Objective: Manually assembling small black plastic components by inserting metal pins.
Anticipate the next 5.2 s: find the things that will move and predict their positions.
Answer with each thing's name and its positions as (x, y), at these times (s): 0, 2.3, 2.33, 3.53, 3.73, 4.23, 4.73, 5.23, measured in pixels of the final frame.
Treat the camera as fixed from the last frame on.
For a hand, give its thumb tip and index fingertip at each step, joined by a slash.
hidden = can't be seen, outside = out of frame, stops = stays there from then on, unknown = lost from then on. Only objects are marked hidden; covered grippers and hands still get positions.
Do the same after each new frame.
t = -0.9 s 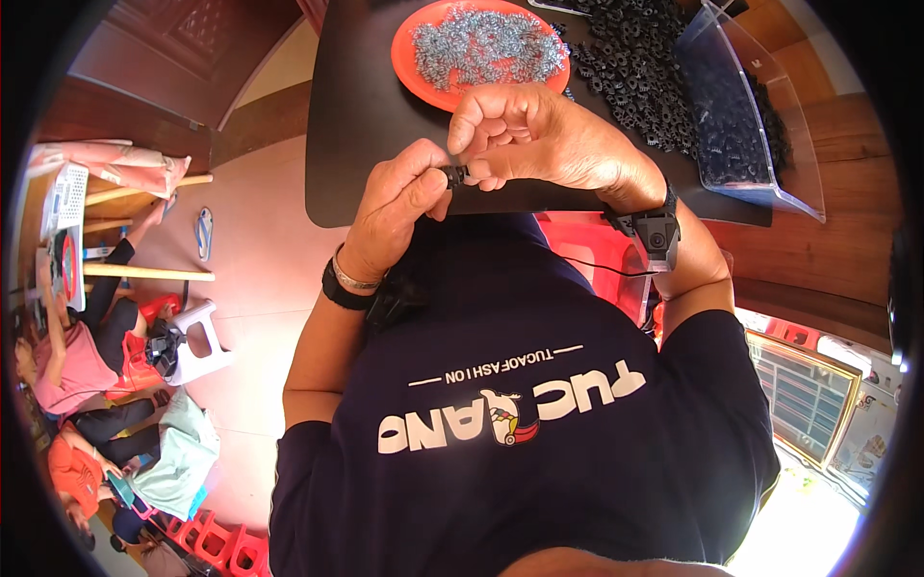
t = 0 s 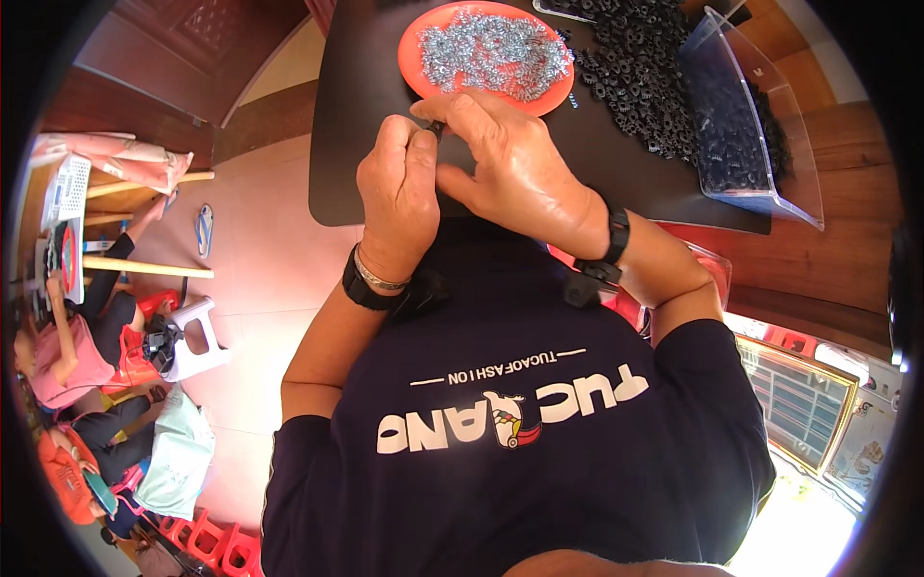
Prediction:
left hand: (422, 134)/(423, 148) (356, 169)/(345, 127) (358, 167)/(347, 126) (371, 163)/(359, 122) (382, 151)/(365, 120) (250, 208)/(236, 188) (275, 284)/(279, 275) (276, 297)/(289, 288)
right hand: (444, 152)/(431, 117) (655, 214)/(658, 204) (657, 212)/(659, 202) (552, 260)/(553, 255) (510, 282)/(504, 278) (401, 236)/(410, 236) (450, 255)/(455, 257) (487, 271)/(491, 272)

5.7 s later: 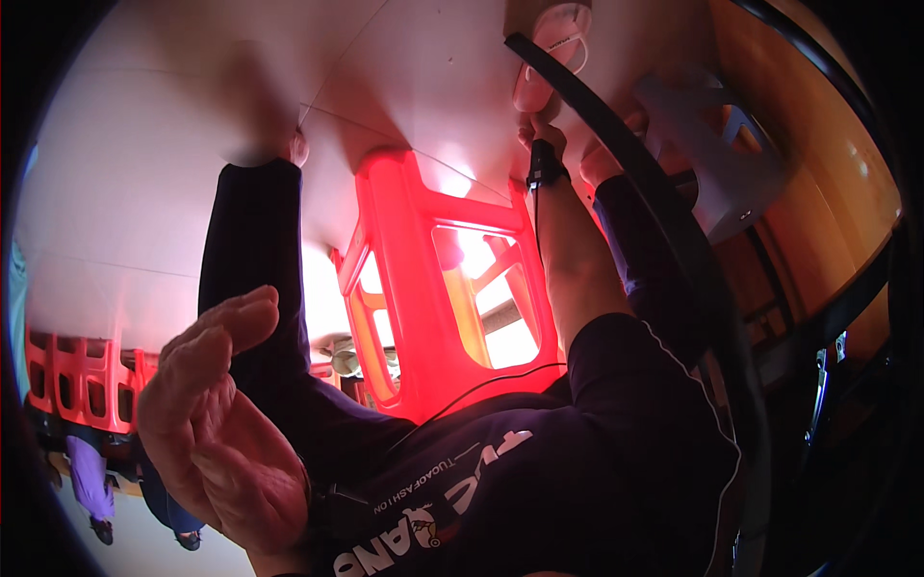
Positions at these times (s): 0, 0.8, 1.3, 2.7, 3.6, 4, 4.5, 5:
small metal pin: hidden hidden hidden hidden (724, 453) (724, 463) (747, 472) (746, 470)
left hand: (188, 474)/(203, 321) (217, 451)/(231, 312) (232, 458)/(239, 316) (415, 160)/(422, 147) (519, 262)/(500, 257) (634, 179)/(615, 159) (665, 555)/(649, 538) unknown
right hand: (533, 109)/(525, 123) (520, 83)/(519, 84) (521, 77)/(515, 77) (530, 302)/(540, 289) (720, 451)/(726, 454) (724, 462)/(724, 464) (744, 475)/(745, 470) (743, 474)/(744, 468)

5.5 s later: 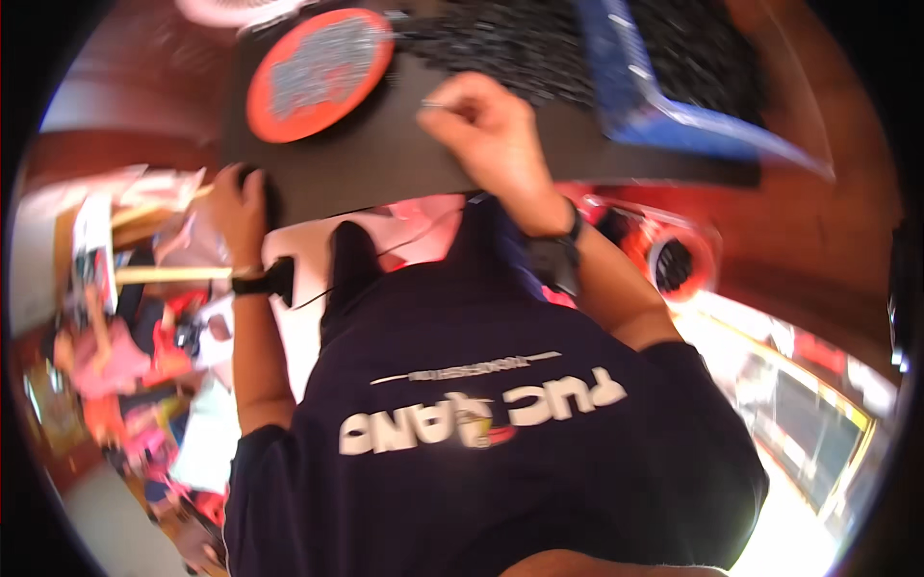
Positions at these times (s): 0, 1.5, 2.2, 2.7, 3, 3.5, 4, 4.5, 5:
small metal pin: (430, 104) (460, 101) (455, 100) (459, 102) (461, 104) (464, 106) (399, 13) hidden hidden
left hand: (257, 173)/(243, 166) (280, 158)/(261, 152) (278, 160)/(261, 153) (294, 155)/(273, 148) (295, 154)/(277, 149) (283, 163)/(270, 154) (281, 173)/(269, 163) (251, 155)/(250, 142) (290, 43)/(303, 48)
right hand: (426, 120)/(436, 113) (454, 111)/(455, 105) (452, 114)/(454, 109) (470, 112)/(471, 105) (480, 108)/(482, 99) (461, 118)/(467, 113) (403, 23)/(416, 13) outside (412, 5)/outside

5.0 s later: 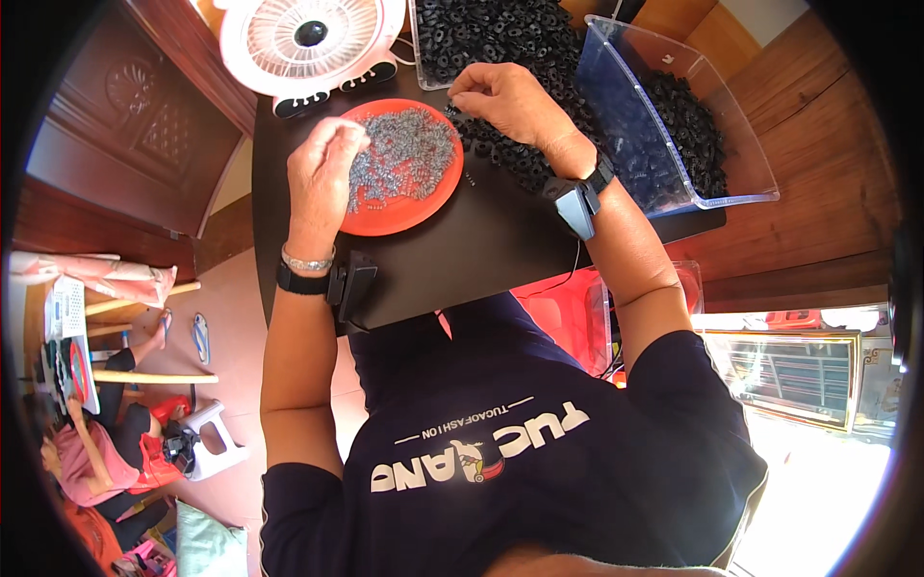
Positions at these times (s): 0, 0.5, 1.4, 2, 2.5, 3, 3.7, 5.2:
small black plastic ring piece: hidden hidden (426, 111) (394, 145) (401, 154) (399, 159) (365, 138) (389, 154)
left hand: (355, 127)/(361, 135) (366, 140)/(369, 147) (382, 148)/(392, 144) (389, 150)/(408, 156) (402, 162)/(409, 161) (389, 154)/(402, 164) (355, 141)/(370, 153) (379, 154)/(399, 157)
right hand: (460, 101)/(458, 94) (478, 88)/(470, 74) (432, 109)/(421, 99) (403, 167)/(395, 137) (411, 169)/(403, 140) (403, 179)/(397, 142) (472, 172)/(476, 156) (405, 163)/(388, 147)

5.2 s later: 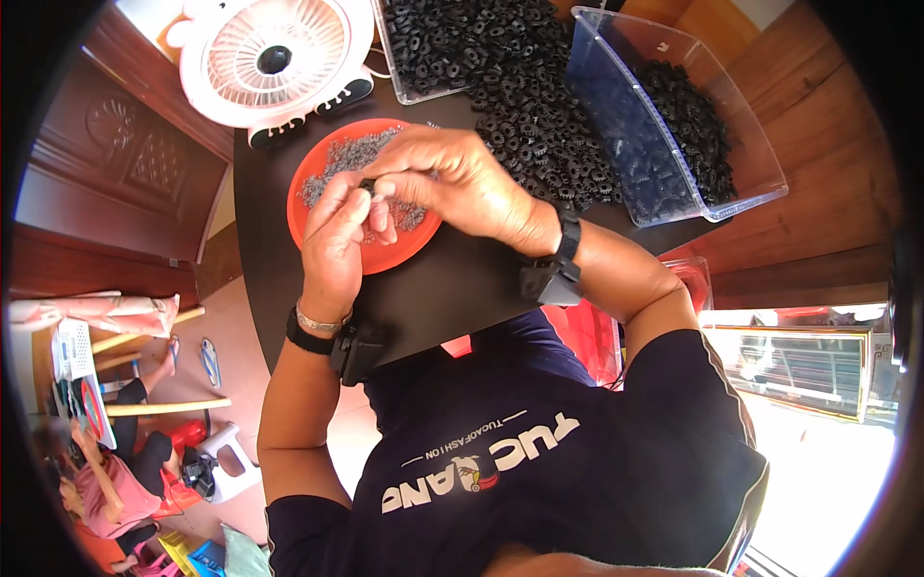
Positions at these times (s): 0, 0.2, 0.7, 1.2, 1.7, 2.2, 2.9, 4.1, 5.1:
small black plastic ring piece: (367, 188) (357, 181) (353, 176) (366, 178) (375, 183) (383, 187) (397, 204) hidden hidden
small metal pin: hidden hidden hidden hidden (384, 174) (398, 170) (410, 209) hidden hidden
left hand: (356, 188)/(380, 188) (341, 186)/(367, 182) (340, 182)/(362, 191) (351, 186)/(374, 190) (357, 190)/(381, 191) (373, 189)/(391, 201) (388, 201)/(394, 212) (368, 184)/(390, 179) (354, 185)/(382, 201)
right hand: (385, 197)/(365, 181) (387, 201)/(371, 156) (475, 126)/(473, 118) (447, 110)/(448, 109) (391, 177)/(379, 177) (407, 164)/(388, 167) (410, 201)/(396, 184) (383, 206)/(367, 183) (372, 210)/(373, 182)

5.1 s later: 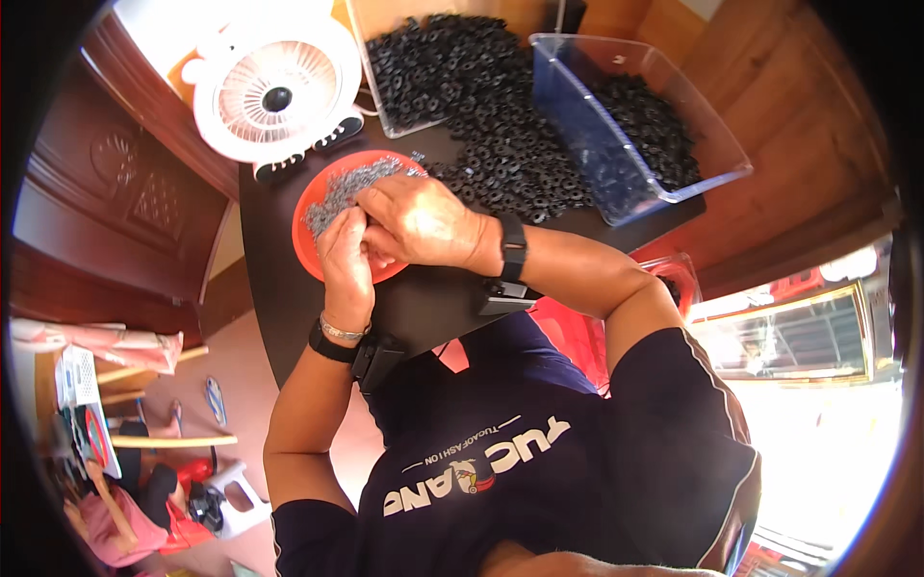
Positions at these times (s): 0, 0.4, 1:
left hand: (353, 208)/(378, 222) (351, 204)/(375, 222) (335, 168)/(367, 171)
right hand: (369, 230)/(369, 206) (373, 230)/(380, 203) (345, 190)/(360, 167)

